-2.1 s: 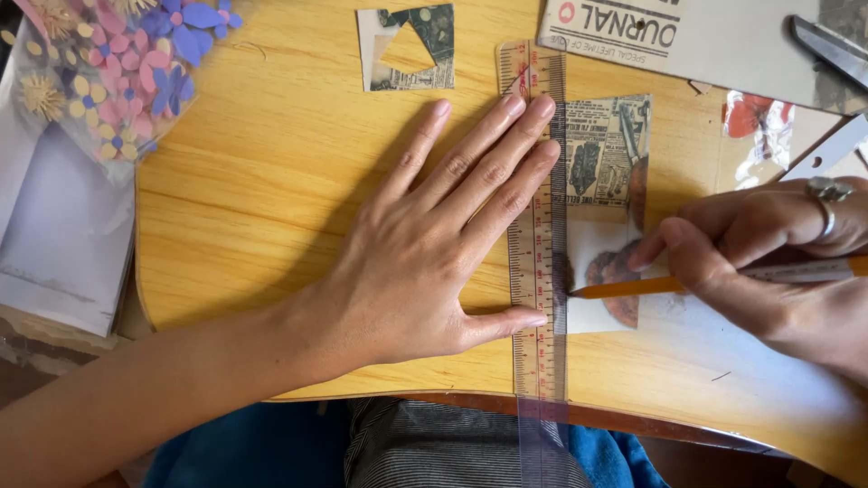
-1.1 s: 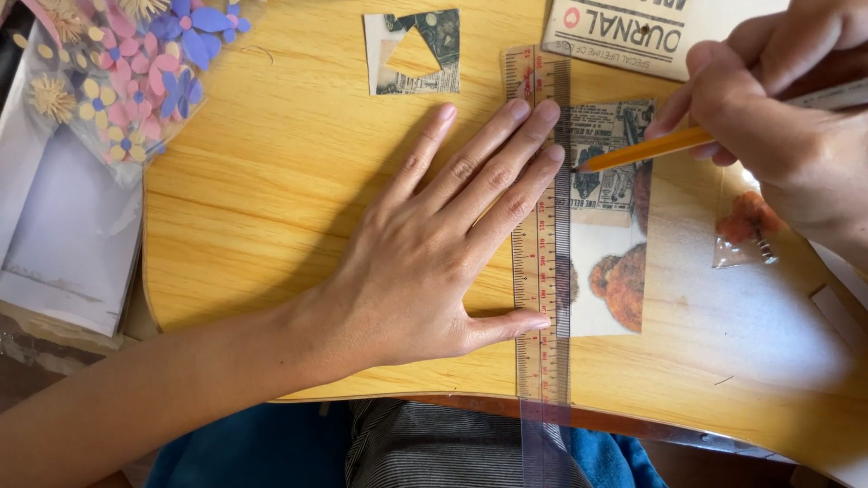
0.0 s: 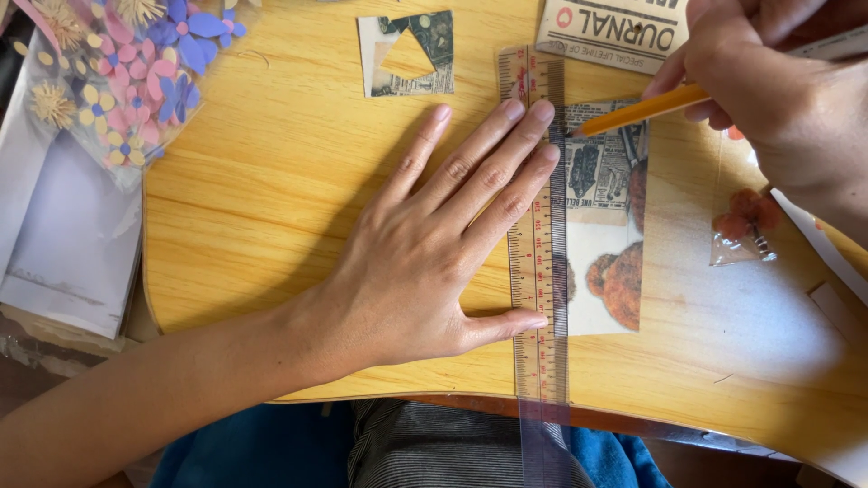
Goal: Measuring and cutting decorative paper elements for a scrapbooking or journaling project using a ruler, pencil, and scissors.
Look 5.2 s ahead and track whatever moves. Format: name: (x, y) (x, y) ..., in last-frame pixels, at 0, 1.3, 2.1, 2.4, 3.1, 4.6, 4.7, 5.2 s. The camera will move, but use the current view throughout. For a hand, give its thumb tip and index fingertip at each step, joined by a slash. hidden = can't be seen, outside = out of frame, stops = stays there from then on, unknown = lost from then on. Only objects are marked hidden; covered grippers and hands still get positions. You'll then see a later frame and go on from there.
transparent ruler with red markings: (538, 274) (467, 276) (448, 274) (452, 279) (451, 284) (446, 270) stops
yellow pencil: (753, 73) (750, 285) (744, 458) (815, 414) (843, 372) (812, 355) (810, 354) (803, 350)
paper strip with teddy bear and newsprint design: (602, 217) (572, 242) (549, 308) (546, 299) stops
left hand: (563, 328)/(557, 148) (501, 393)/(511, 318) (503, 339)/(488, 244) (500, 311)/(509, 228) (470, 305)/(476, 255) (467, 305)/(467, 274) (467, 299)/(467, 274) (472, 299)/(472, 279)
right hand: outside/(670, 100) (655, 243)/(669, 220) (666, 477)/(651, 440) (732, 391)/(695, 376) (744, 335)/(718, 306) (731, 327)/(706, 306) (728, 332)/(705, 306) (717, 326)/(697, 303)

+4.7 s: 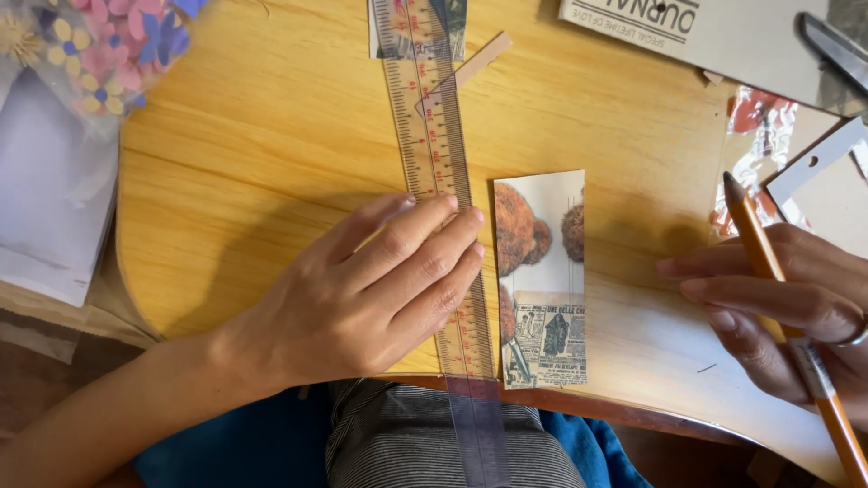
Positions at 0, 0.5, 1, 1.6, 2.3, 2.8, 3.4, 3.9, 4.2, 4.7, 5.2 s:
transparent ruler with red markings: (450, 244) (448, 243) (447, 239) (453, 241) (492, 299) (545, 270) (558, 262) (553, 248) (557, 245) stops
yellow pencil: (797, 339) (790, 336) (784, 332) (756, 361) (688, 382) (756, 391) (770, 372) (753, 351) (752, 349) (748, 347) (756, 343)
paper strip with teddy bear and newsprint design: (542, 279) (542, 279) (542, 279) (563, 273) (593, 270) (527, 267) (546, 262) (551, 274) stops
left hand: (472, 273)/(472, 248) (475, 274)/(476, 254) (477, 293)/(479, 273) (480, 469)/(560, 354) outside outside (556, 342)/(562, 255) (568, 349)/(572, 231) (570, 346)/(577, 228) (577, 344)/(572, 223) (577, 345)/(575, 223)
right hand: (720, 317)/(699, 292) (709, 312)/(692, 289) (703, 303)/(688, 282) (661, 312)/(639, 283) (635, 299)/(649, 285) (669, 318)/(650, 293) (678, 313)/(633, 292) (668, 305)/(629, 285) (672, 303)/(626, 278) (663, 300)/(625, 282) (664, 302)/(631, 289)

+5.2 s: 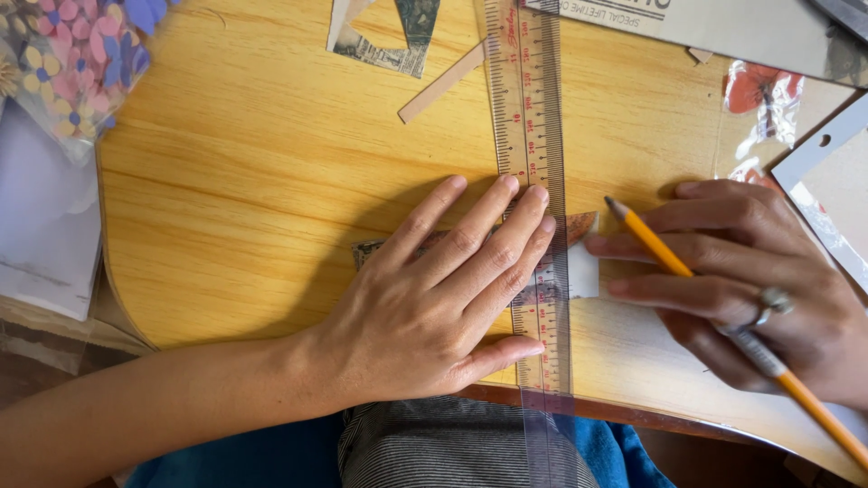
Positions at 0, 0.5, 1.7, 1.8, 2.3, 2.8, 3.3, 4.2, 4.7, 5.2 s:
transparent ruler with red markings: (537, 244) (534, 241) (535, 241) (535, 241) (535, 241) (535, 241) (535, 241) (536, 241) (533, 242) (505, 272)
yellow pencil: (750, 344) (765, 330) (745, 326) (746, 325) (747, 326) (746, 328) (748, 329) (728, 386) (736, 401) (753, 420)
paper strip with teddy bear and newsprint design: (538, 275) (535, 272) (534, 271) (536, 272) (538, 271) (542, 273) (543, 272) (542, 274) (543, 276) (507, 264)
left hand: (557, 349)/(551, 220) (554, 347)/(542, 226) (556, 344)/(543, 224) (554, 344)/(545, 224) (557, 346)/(544, 224) (553, 345)/(551, 230) (555, 345)/(550, 228) (558, 345)/(550, 230) (554, 349)/(553, 230) (533, 345)/(536, 257)
right hand: (652, 301)/(615, 288) (710, 298)/(711, 293) (693, 299)/(716, 294) (695, 300)/(714, 294) (693, 303)/(716, 299) (693, 305)/(715, 301) (689, 304)/(712, 300) (671, 374)/(672, 357) (666, 371)/(681, 381) (651, 397)/(602, 322)

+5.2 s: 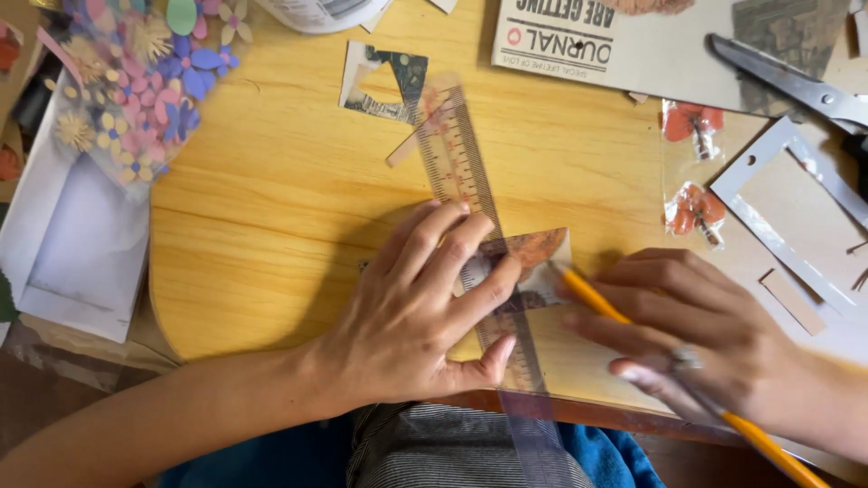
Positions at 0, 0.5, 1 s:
transparent ruler with red markings: (491, 282) (447, 299) (420, 290)
yellow pencil: (692, 386) (710, 314) (762, 290)
paper strip with teddy bear and newsprint design: (488, 271) (526, 289) (524, 282)
left hand: (513, 339)/(512, 264) (494, 381)/(547, 313) (398, 384)/(408, 358)
right hand: (611, 375)/(569, 315) (619, 271)/(592, 232) (688, 220)/(637, 199)

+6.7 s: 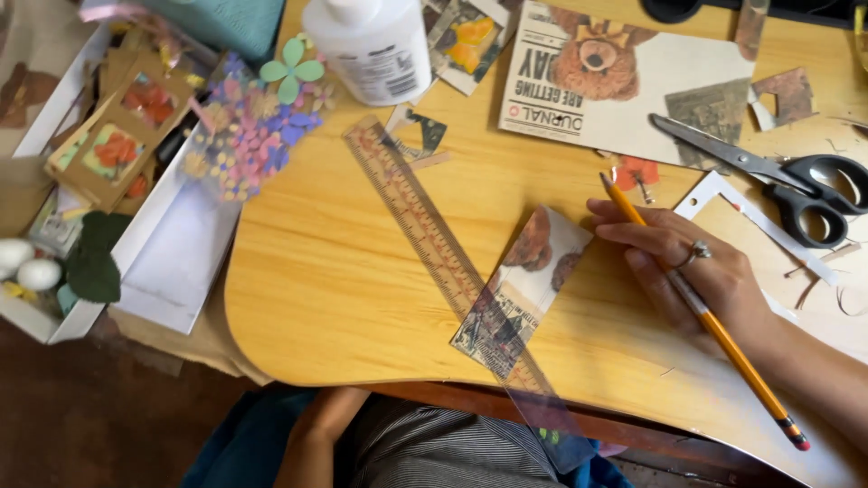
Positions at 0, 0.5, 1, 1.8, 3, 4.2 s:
yellow pencil: (696, 301) (701, 295) (677, 293) outside (804, 258) (692, 271)
paper strip with teddy bear and newsprint design: (522, 290) (522, 290) (519, 283) (629, 160) (588, 163) (582, 168)
right hand: (638, 249)/(603, 232) (647, 245)/(610, 226) (603, 246)/(592, 218) (676, 80)/(700, 37) (746, 186)/(736, 173) (672, 226)/(650, 196)

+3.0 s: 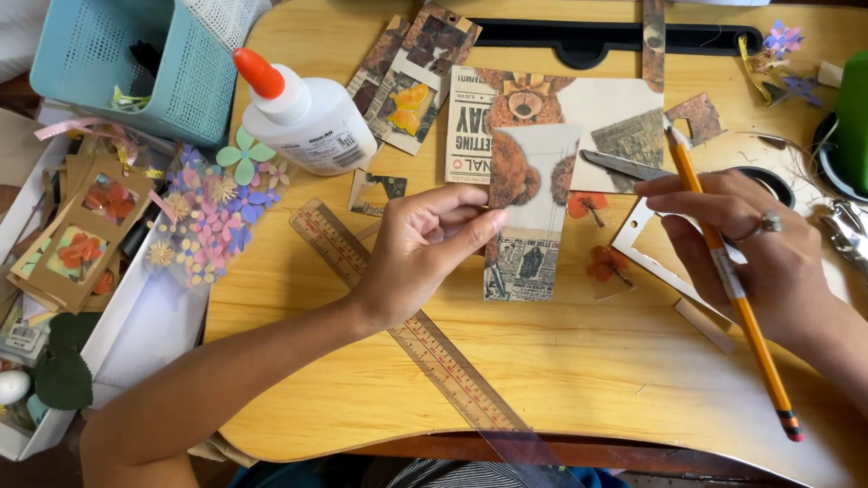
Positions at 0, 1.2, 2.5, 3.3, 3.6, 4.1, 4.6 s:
yellow pencil: (730, 278) (640, 296) (583, 362) stops
clear sticker sheet with red butterflies: (597, 240) (597, 240) (597, 240) (597, 240) (597, 240) (588, 282) (599, 298)
left hand: (502, 223)/(511, 219) (496, 219)/(500, 224) (496, 218)/(499, 223) (492, 212)/(494, 223) stops
right hand: (672, 215)/(660, 206) (617, 256)/(592, 231) (597, 283)/(557, 244) (684, 196)/(654, 177) (627, 238)/(613, 215) (589, 297)/(571, 221) (585, 310)/(572, 244)

